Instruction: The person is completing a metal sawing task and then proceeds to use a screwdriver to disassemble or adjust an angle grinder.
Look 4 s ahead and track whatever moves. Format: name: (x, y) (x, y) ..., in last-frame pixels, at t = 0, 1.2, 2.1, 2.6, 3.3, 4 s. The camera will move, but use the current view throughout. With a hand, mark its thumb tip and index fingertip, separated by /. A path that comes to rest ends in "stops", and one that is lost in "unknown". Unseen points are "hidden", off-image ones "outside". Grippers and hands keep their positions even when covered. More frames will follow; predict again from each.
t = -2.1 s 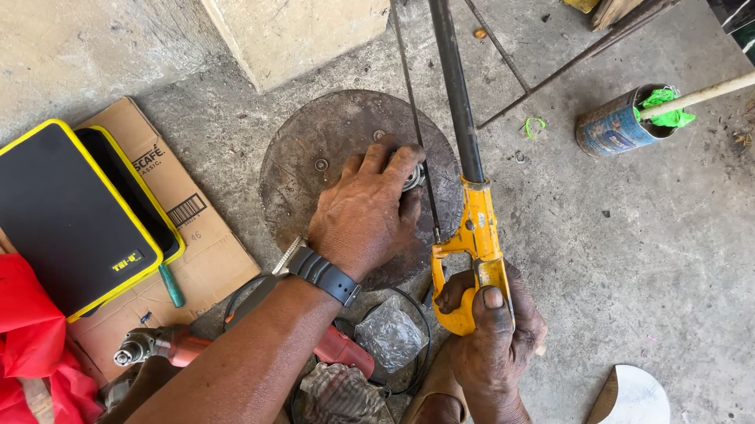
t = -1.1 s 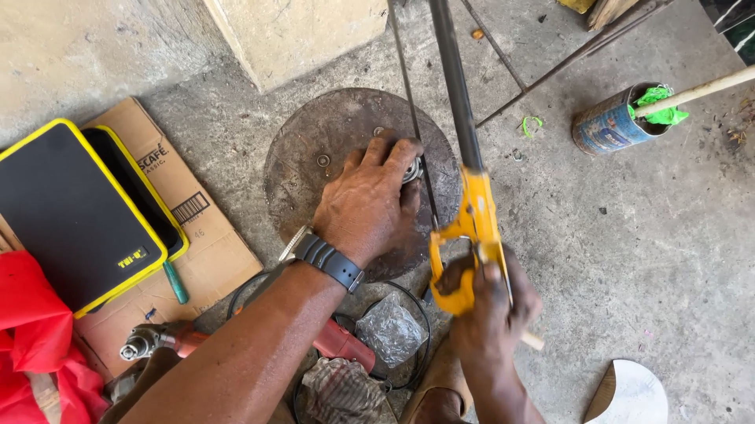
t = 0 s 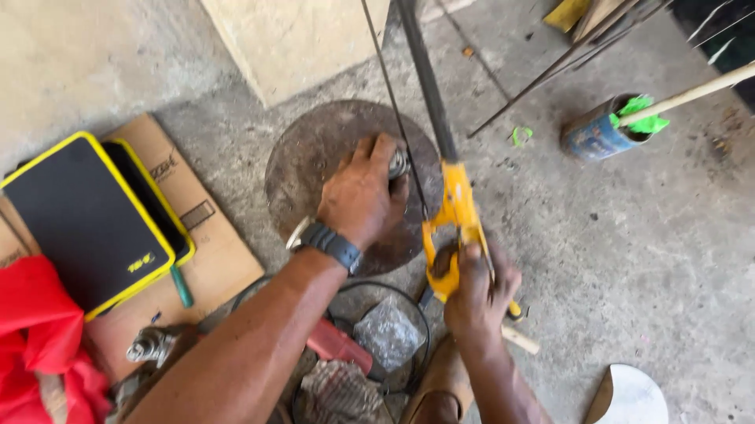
yellow and black hacksaw: (439, 118) (460, 96) (436, 100) (436, 122) (452, 149) (450, 147)
left hand: (400, 180)/(397, 150) (396, 146)/(395, 147) (396, 145)/(397, 144) (399, 146)/(393, 137) (398, 143)/(393, 137) (403, 148)/(400, 146)
right hand: (485, 270)/(456, 282) (499, 237)/(475, 246) (475, 227)/(448, 237) (475, 250)/(447, 241) (498, 282)/(471, 296) (485, 281)/(467, 278)

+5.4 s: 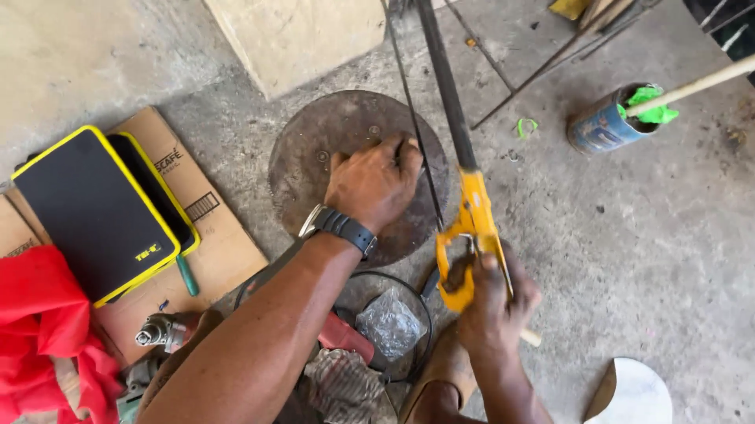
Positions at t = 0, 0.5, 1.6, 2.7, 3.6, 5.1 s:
yellow and black hacksaw: (457, 122) (491, 126) (453, 100) (445, 110) (452, 124) (460, 126)
left hand: (416, 142)/(413, 147) (410, 143)/(409, 154) (407, 144)/(412, 143) (415, 155)/(409, 144) (421, 178)/(388, 137) (421, 189)/(397, 148)
right hand: (490, 255)/(456, 257) (519, 291)/(494, 279) (472, 242)/(467, 249) (452, 242)/(460, 262) (467, 262)/(465, 273) (464, 263)/(466, 283)

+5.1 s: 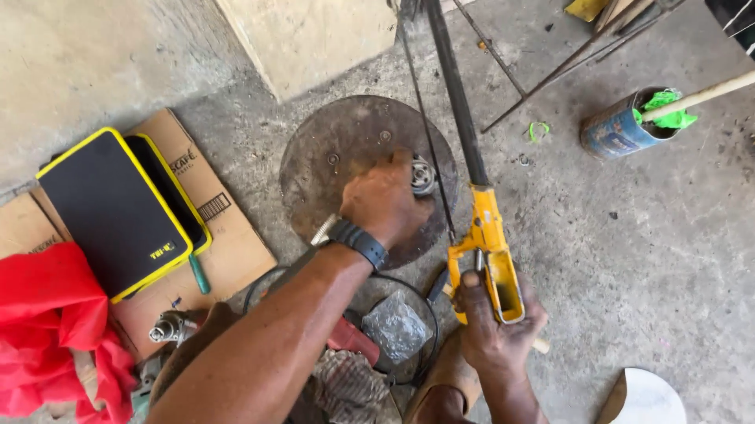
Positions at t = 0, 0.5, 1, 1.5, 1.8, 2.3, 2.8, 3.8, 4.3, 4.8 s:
yellow and black hacksaw: (470, 139) (476, 184) (480, 217) (486, 139) (485, 135) (477, 136) (483, 177) (487, 180) (473, 139) (474, 116)
orange and black angle grinder with metal head: (419, 178) (417, 177) (409, 166) (429, 183) (428, 183) (427, 182) (426, 182) (423, 168) (416, 161) (425, 180)
left hand: (430, 199)/(407, 158) (435, 198)/(402, 154) (432, 184)/(395, 147) (447, 204)/(420, 158) (445, 203)/(422, 155) (438, 203)/(423, 160) (438, 201)/(418, 160) (442, 191)/(412, 144) (443, 182)/(400, 134) (440, 205)/(417, 159)
right hand: (470, 275)/(471, 295) (483, 321)/(475, 334) (490, 356)/(480, 369) (488, 280)/(476, 299) (483, 274)/(479, 284) (476, 271)/(476, 283) (484, 312)/(478, 323) (494, 321)/(489, 331) (482, 268)/(481, 286) (473, 249)/(477, 277)

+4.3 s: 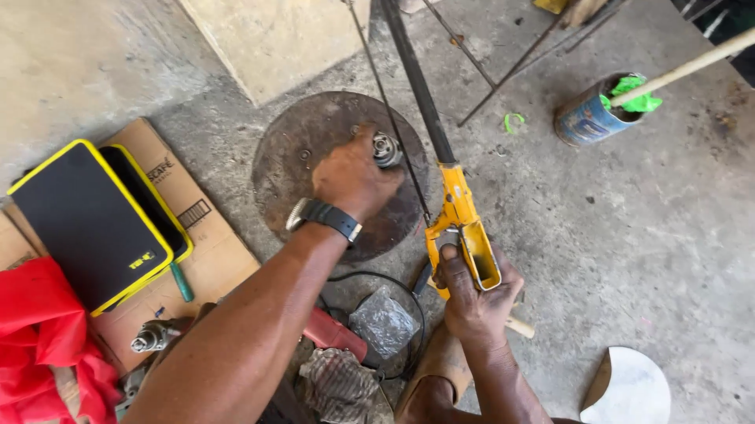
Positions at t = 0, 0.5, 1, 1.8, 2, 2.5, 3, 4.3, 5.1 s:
yellow and black hacksaw: (432, 122) (428, 98) (443, 154) (430, 94) (453, 163) (435, 101) (445, 139) (442, 120) (460, 125)
orange and black angle grinder with metal head: (383, 150) (392, 168) (392, 164) (398, 168) stops
left hand: (411, 168)/(367, 124) (409, 191)/(384, 147) (412, 183)/(392, 153) (415, 190)/(392, 149) (416, 192)/(392, 147) (417, 193)/(393, 151) (425, 190)/(401, 154) (422, 186)/(396, 153) (414, 191)/(399, 145)
right hand: (449, 248)/(451, 266) (437, 229)/(443, 256) (443, 287)/(448, 303) (426, 223)/(433, 241) (460, 292)/(463, 315) (440, 229)/(447, 253) (434, 290)/(449, 287) (441, 255)/(467, 224) (471, 263)/(465, 272)

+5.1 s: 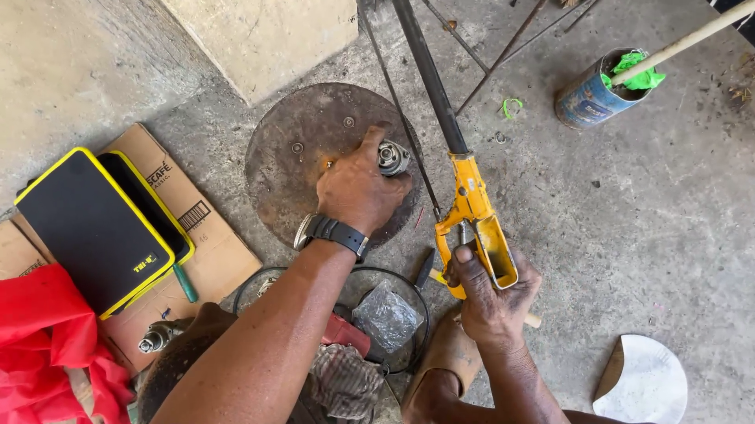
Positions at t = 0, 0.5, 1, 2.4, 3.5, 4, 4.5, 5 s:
yellow and black hacksaw: (442, 108) (432, 109) (430, 113) (438, 142) (427, 116) (428, 115) (444, 154) (464, 199)
right hand: (459, 250)/(456, 260) (449, 247)/(447, 258) (448, 255)/(448, 266) (450, 281)/(444, 290) (444, 248)/(454, 269) (451, 262)/(456, 281) (459, 295)/(458, 305) (472, 339)/(471, 337)

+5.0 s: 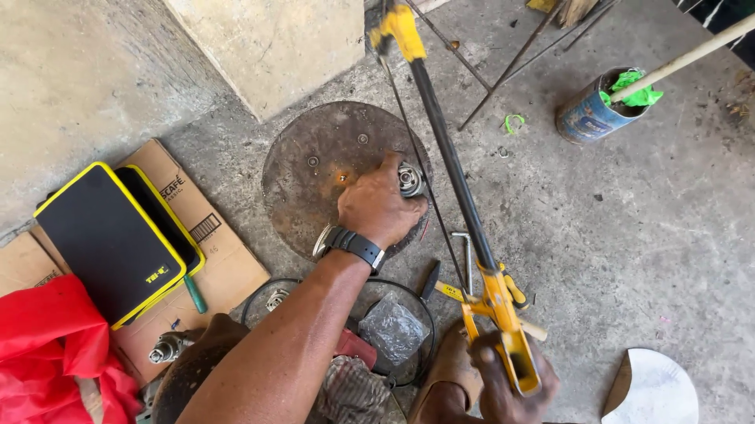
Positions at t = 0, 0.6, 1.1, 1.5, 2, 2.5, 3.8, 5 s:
yellow and black hacksaw: (468, 212) (436, 129) (431, 119) (590, 126) (464, 158) (456, 161) (449, 165) (458, 190)
orange and black angle grinder with metal head: (407, 180) (406, 176) (401, 165) (408, 176) (408, 178) (405, 178) (410, 191) (395, 168)
left hand: (421, 195)/(397, 157) (422, 200)/(401, 163) (424, 200)/(399, 163) (426, 194)/(401, 156) (422, 193)/(399, 155) (420, 193)/(400, 157) (426, 199)/(399, 159) (415, 182)/(384, 141)
right hand: (479, 348)/(477, 346) (449, 259)/(454, 278) (450, 286)/(463, 302) (555, 330)/(536, 314) (480, 298)/(463, 312) (475, 302)/(468, 312) (471, 294)/(462, 303) (484, 322)/(481, 330)

